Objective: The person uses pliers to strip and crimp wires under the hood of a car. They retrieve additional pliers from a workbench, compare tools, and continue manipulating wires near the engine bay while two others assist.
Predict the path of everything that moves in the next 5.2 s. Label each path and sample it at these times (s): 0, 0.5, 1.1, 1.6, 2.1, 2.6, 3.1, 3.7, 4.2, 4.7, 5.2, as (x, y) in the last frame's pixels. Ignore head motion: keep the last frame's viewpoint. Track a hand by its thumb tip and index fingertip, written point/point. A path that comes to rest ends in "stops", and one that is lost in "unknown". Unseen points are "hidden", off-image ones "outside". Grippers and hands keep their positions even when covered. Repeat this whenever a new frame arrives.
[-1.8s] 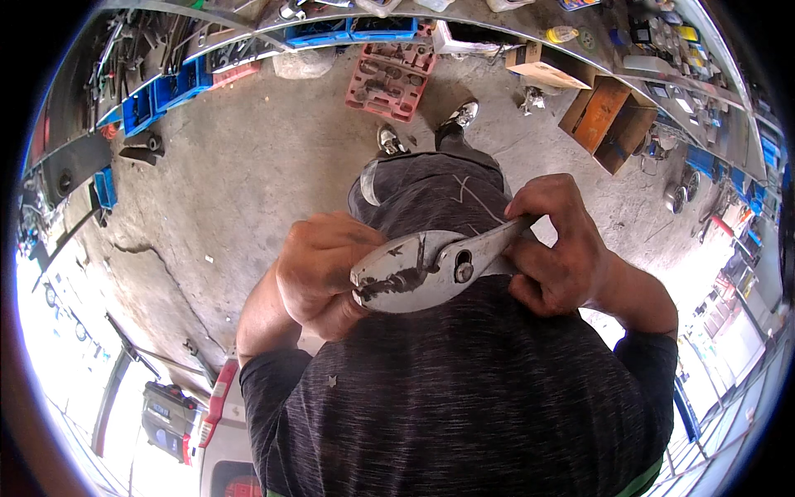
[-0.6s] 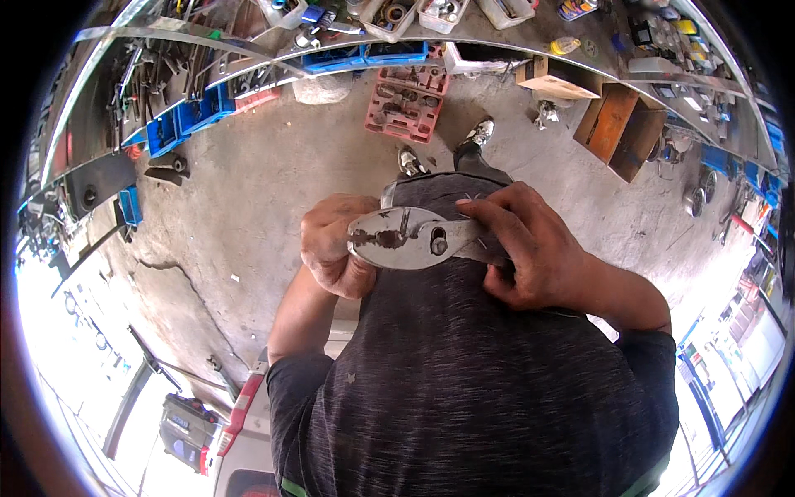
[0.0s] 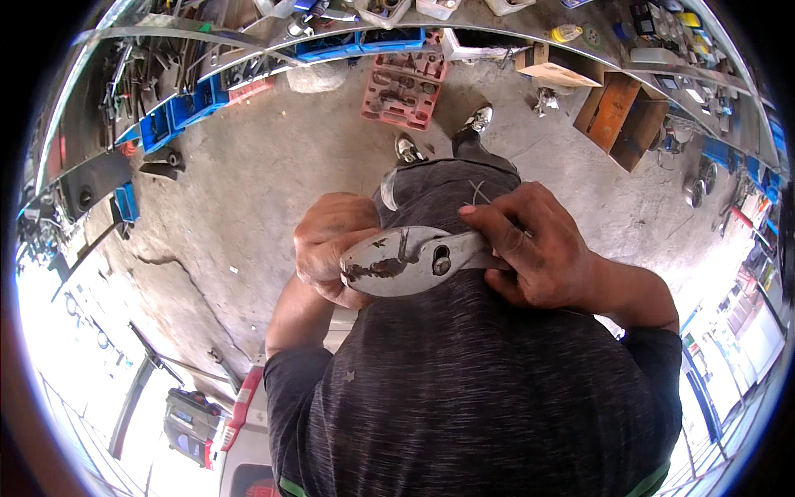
silver slip-joint pliers: (441, 258) (448, 257) (508, 149) (499, 158) (684, 69) hidden hidden hidden hidden hidden hidden
thin hooked metal wire: hidden hidden (414, 209) (364, 200) hidden hidden hidden hidden hidden hidden hidden
left hand: (389, 271)/(381, 241) (397, 250)/(388, 235) (388, 217)/(391, 205) (392, 180)/(379, 184) (456, 123)/(455, 130) (544, 59)/(544, 73) (558, 46)/(559, 54) (576, 54)/(570, 68) (569, 61)/(568, 70) (562, 64)/(559, 75) (615, 40)/(608, 57)
right hand: (493, 268)/(465, 206) (494, 265)/(467, 206) (532, 226)/(495, 140) (505, 188)/(487, 157) (685, 132)/(694, 102) unknown

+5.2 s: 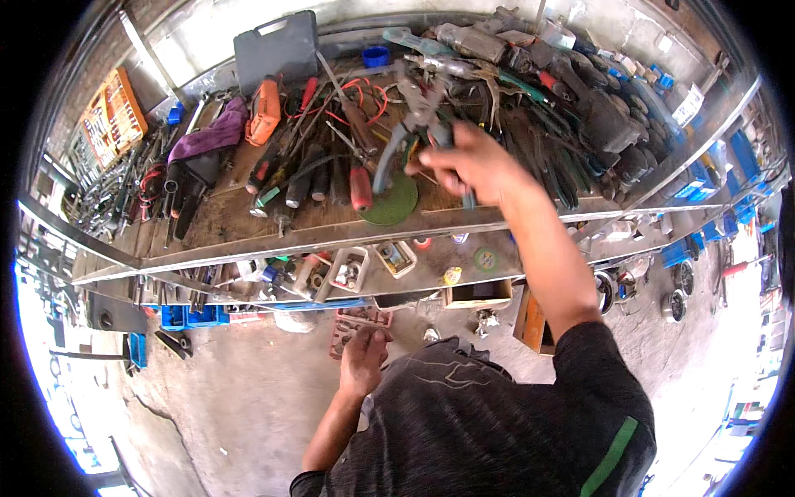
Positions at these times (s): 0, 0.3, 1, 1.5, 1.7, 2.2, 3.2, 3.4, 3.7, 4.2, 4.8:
thin hooked metal wire: hidden hidden hidden hidden hidden (183, 443) (127, 461) (128, 468) (124, 477) (115, 479) hidden
dark green-handled wire stripper pliers: (422, 118) (407, 100) (422, 86) (458, 33) (473, 12) (176, 404) (116, 439) (117, 448) (122, 462) (115, 465) (116, 473)
yellow and green needle-nose pliers: (426, 136) (426, 136) (449, 102) (466, 79) (453, 84) (185, 439) (125, 461) (126, 469) (123, 477) (115, 478) (117, 484)
left hand: (377, 330)/(386, 338) (368, 341)/(378, 347) (269, 398)/(281, 401) (271, 442)/(281, 435) (258, 445)/(270, 439) (185, 445)/(189, 447) (127, 463)/(129, 461) (127, 469)/(130, 468) (123, 478)/(125, 478) (115, 479)/(116, 479) unknown
right hand: (425, 159)/(422, 145) (407, 129)/(420, 129) (428, 138)/(443, 129) (447, 100)/(436, 81) (499, 51)/(485, 53) (198, 437)/(199, 427) (106, 429)/(116, 440) (109, 444)/(119, 448) (114, 458)/(117, 458) (111, 459)/(110, 461) (110, 468)/(109, 467)

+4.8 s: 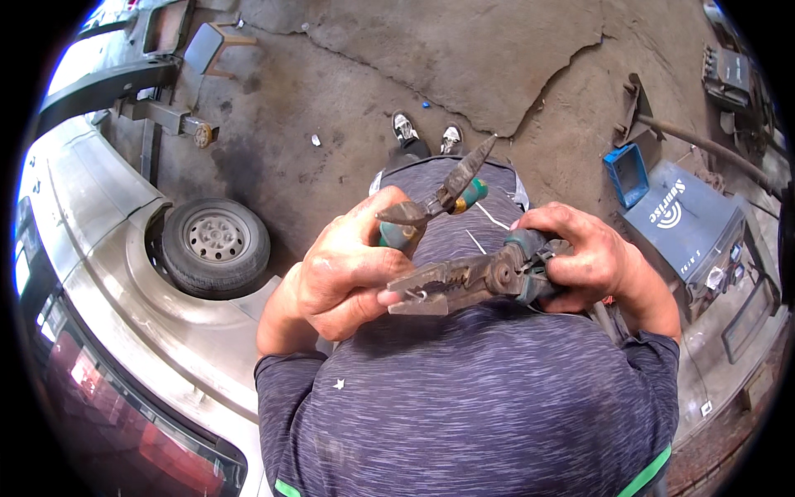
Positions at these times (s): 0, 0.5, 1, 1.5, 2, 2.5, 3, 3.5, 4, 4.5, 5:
thin hooked metal wire: (410, 294) (362, 267) (369, 260) (380, 267) (404, 270) (424, 280) (427, 277) (424, 262) (418, 216) hidden hidden
dark green-handled wire stripper pliers: (502, 272) (489, 256) (498, 256) (503, 257) (502, 234) (513, 240) (517, 238) (513, 228) (507, 195) outside hidden
yellow and green needle-nose pliers: (440, 203) (391, 168) (399, 164) (414, 173) (427, 181) (443, 189) (445, 187) (421, 177) (412, 140) outside hidden
left hand: (401, 304)/(410, 285) (352, 277)/(371, 258) (363, 270)/(381, 252) (380, 282)/(394, 259) (400, 281)/(408, 261) (415, 291)/(423, 267) (423, 291)/(428, 264) (416, 275)/(428, 249) (418, 225)/(425, 212) (266, 14)/(284, 26) unknown
right hand: (542, 298)/(566, 268) (530, 289)/(550, 248) (534, 279)/(561, 244) (541, 282)/(568, 244) (514, 229)/(494, 175) (528, 230)/(503, 175) (529, 225)/(509, 171) (530, 214)/(510, 163) (527, 195)/(502, 132) (432, 11)/outside unknown

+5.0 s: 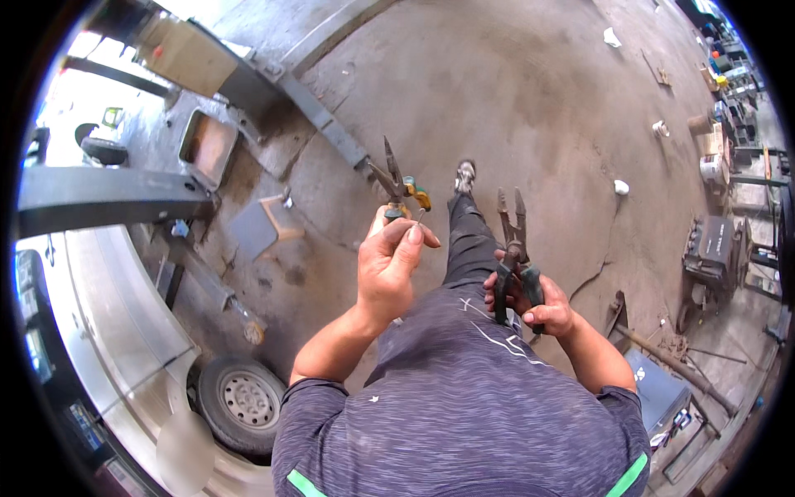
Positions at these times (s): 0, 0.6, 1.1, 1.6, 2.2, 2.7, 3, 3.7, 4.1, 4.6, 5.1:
dark green-handled wire stripper pliers: (515, 253) outside outside outside outside hidden hidden hidden hidden hidden hidden
yellow and green needle-nose pliers: (400, 191) outside outside outside outside outside outside hidden hidden hidden hidden
left hand: (415, 232)/(427, 243) outside outside outside outside outside outside unknown
right hand: (529, 320)/(499, 256) outside outside outside outside unknown

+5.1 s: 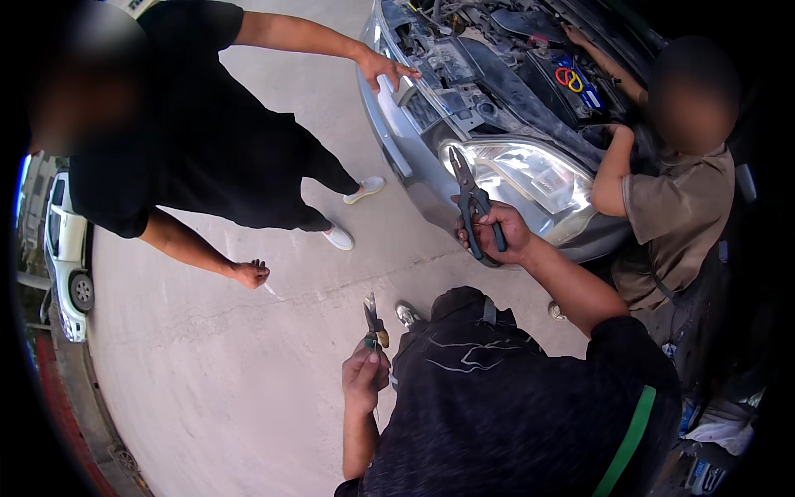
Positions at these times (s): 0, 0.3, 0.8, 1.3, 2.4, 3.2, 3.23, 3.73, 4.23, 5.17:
thin hooked metal wire: hidden hidden (354, 164) hidden hidden (342, 115) (341, 112) (348, 120) (347, 111) (342, 138)
dark green-handled wire stripper pliers: (470, 193) (475, 111) (474, 105) (437, 79) stops
yellow and green needle-nose pliers: (374, 329) (350, 225) (350, 148) (352, 111) (374, 124) (366, 113) (364, 112) (399, 74) (387, 129) (374, 149)
left hand: (373, 353)/(382, 370) (353, 250)/(365, 270) (348, 164)/(356, 185) (341, 140)/(343, 144) (372, 148)/(376, 148) (333, 113)/(336, 132) (330, 111)/(334, 130) (345, 120)/(351, 129) (344, 115)/(351, 109) (342, 142)/(348, 124)
right hand: (483, 220)/(457, 201) (479, 136)/(487, 110) (491, 129)/(483, 98) (416, 114)/(417, 111) (392, 148)/(397, 145) (366, 139)/(361, 138) (365, 139)/(359, 139) (406, 87)/(390, 95) (390, 156)/(395, 134) (396, 165)/(391, 136)

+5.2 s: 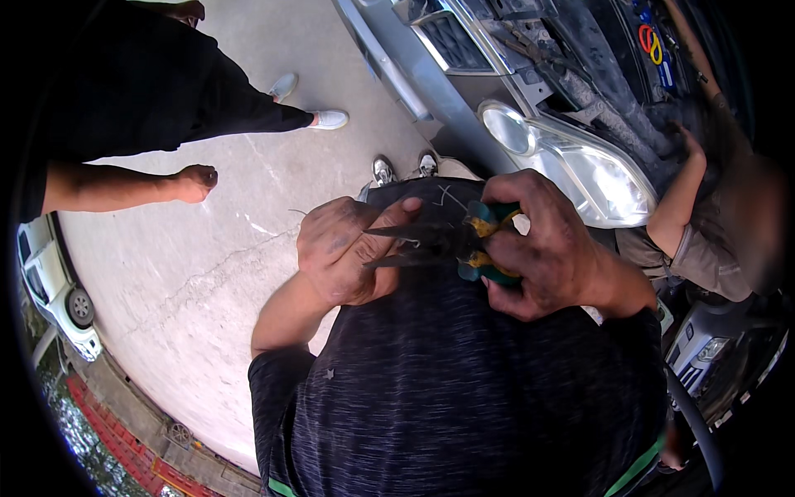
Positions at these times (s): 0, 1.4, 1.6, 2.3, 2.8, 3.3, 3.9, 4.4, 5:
thin hooked metal wire: (404, 244) (406, 219) (407, 206) (412, 213) hidden hidden hidden hidden hidden
yellow and green needle-nose pliers: (458, 244) (451, 221) (445, 206) (446, 208) (453, 214) (456, 222) (455, 226) (456, 224) (463, 217)
left hand: (398, 234)/(412, 215) (399, 202)/(395, 180) (381, 193)/(391, 171) (381, 202)/(397, 182) (450, 257)/(424, 148) (467, 257)/(457, 206) (462, 251)/(449, 207) (461, 245)/(451, 206) (471, 239)/(458, 202)
right hand: (496, 279)/(499, 249) (466, 244)/(477, 209) (458, 230)/(453, 155) (460, 219)/(451, 164) (462, 217)/(450, 166) (457, 208)/(453, 166) (436, 220)/(451, 171) (441, 259)/(453, 175) (453, 235)/(454, 165)

